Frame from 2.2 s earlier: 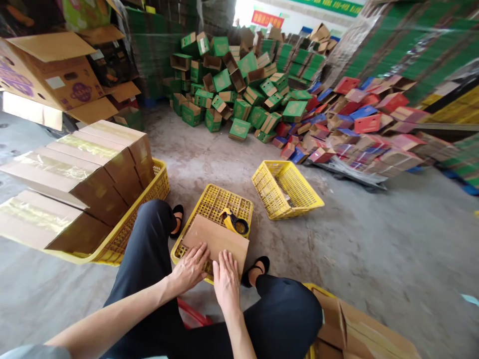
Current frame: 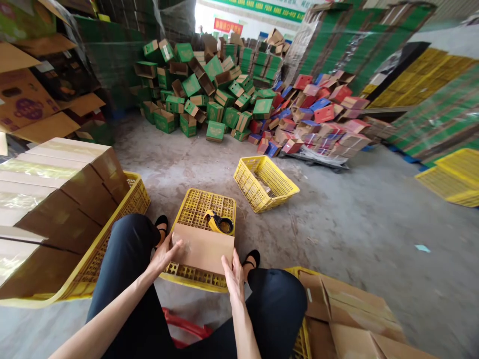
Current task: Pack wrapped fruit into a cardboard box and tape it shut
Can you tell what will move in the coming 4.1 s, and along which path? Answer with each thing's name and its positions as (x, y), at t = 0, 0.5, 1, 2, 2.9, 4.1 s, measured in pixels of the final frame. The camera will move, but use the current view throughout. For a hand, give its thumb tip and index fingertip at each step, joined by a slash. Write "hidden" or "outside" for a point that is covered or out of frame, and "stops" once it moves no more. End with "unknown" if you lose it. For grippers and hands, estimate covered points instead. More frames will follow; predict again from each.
small taped brown cardboard box: (202, 249) (217, 259) (200, 251) (200, 248) (196, 252) (199, 250)
right hand: (227, 254)/(234, 244) (205, 266)/(227, 243) (185, 272)/(199, 244) (195, 255)/(207, 229) (198, 277)/(192, 264) (210, 252)/(221, 234)

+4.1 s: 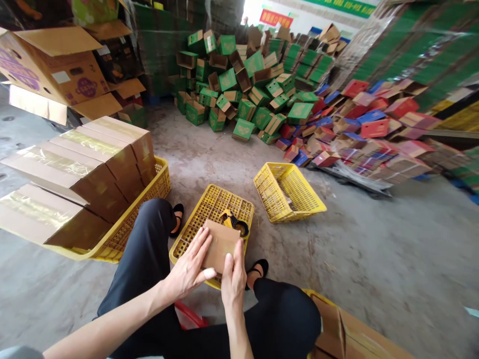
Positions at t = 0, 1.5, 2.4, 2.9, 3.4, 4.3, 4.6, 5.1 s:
left hand: (213, 276)/(211, 237) (217, 263)/(217, 230) (205, 257)/(202, 230) (198, 241)/(209, 239) (194, 228)/(197, 229) (215, 272)/(213, 242) (216, 271)/(213, 239) (206, 253)/(203, 234)
right hand: (229, 256)/(242, 240) (223, 247)/(233, 231) unknown

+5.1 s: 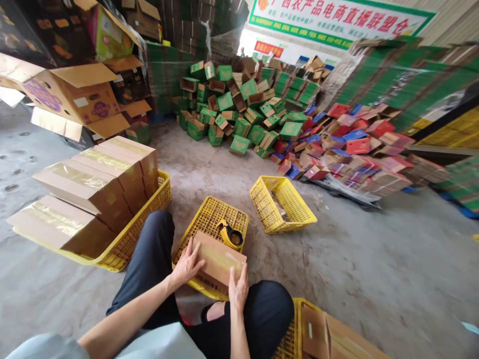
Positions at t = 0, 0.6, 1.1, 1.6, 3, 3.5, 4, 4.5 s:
small taped brown cardboard box: (218, 262) (212, 251) stops
left hand: (202, 258)/(200, 241) (207, 262)/(207, 241) (205, 258)/(213, 246) (197, 253)/(199, 238) (203, 263)/(203, 246) (197, 258)/(199, 243) (201, 260)/(204, 246) (206, 254)/(207, 239)
right hand: (234, 268)/(245, 262) (216, 262)/(228, 254) (207, 256)/(211, 246) (222, 267)/(229, 255) (209, 270)/(218, 258) (213, 271)/(221, 259) (207, 266)/(216, 255) (219, 264)/(226, 254)

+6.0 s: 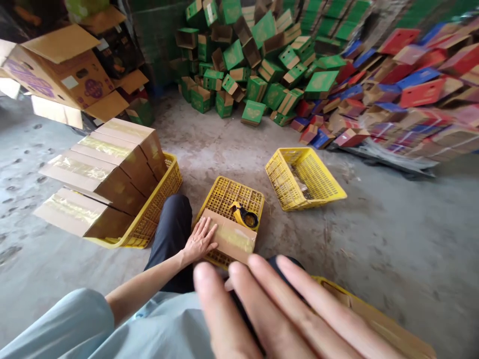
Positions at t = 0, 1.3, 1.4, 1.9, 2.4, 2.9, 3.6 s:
left hand: (217, 243)/(217, 225) (213, 241)/(214, 227) (215, 241)/(215, 226) (225, 246)/(230, 233) (213, 244)/(212, 226) (211, 255)/(220, 238) (218, 256)/(226, 240)
right hand: outside/(254, 297) (230, 249)/(238, 239) (232, 248)/(241, 239) (233, 246)/(243, 236) (233, 258)/(245, 247) (218, 256)/(222, 242) (223, 253)/(230, 241)

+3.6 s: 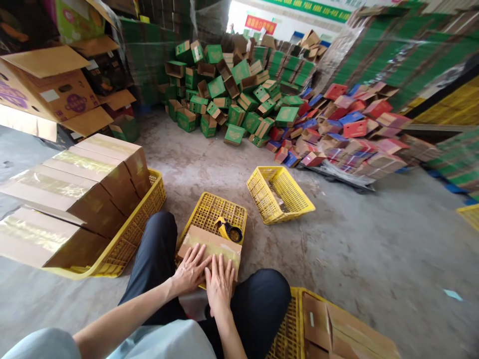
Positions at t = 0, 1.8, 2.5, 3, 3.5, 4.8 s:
left hand: (203, 273)/(211, 255) (198, 257)/(198, 239) (193, 270)/(202, 253) (192, 261)/(194, 245) (201, 254)/(205, 243) (199, 254)/(196, 236)
right hand: (207, 270)/(214, 255) (221, 280)/(238, 268) (199, 272)/(205, 259) (215, 273)/(225, 260) (211, 258)/(217, 246) (223, 262)/(234, 252)

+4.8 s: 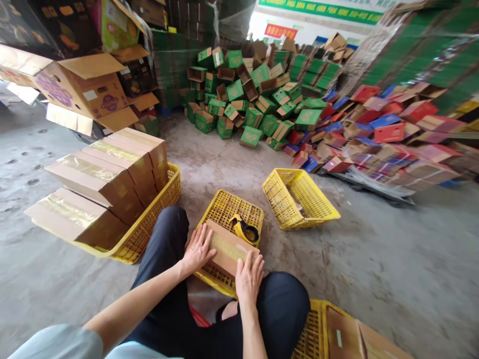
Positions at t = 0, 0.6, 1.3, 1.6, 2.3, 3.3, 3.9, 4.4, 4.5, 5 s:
left hand: (216, 250)/(213, 231) (211, 265)/(214, 246) (197, 241)/(199, 231) (201, 233)/(205, 230) (214, 247)/(212, 232) (247, 279)/(255, 264) (216, 258)/(217, 241) (217, 263)/(217, 245) (216, 263)/(217, 246) (209, 256)/(208, 239)
right hand: (241, 260)/(252, 252) (216, 271)/(224, 255) (201, 238)/(202, 226) (203, 241)/(204, 227) (238, 264)/(245, 253) (248, 270)/(254, 257) (240, 269)/(255, 262) (224, 274)/(239, 264) (219, 271)/(232, 260) (200, 254)/(203, 238)

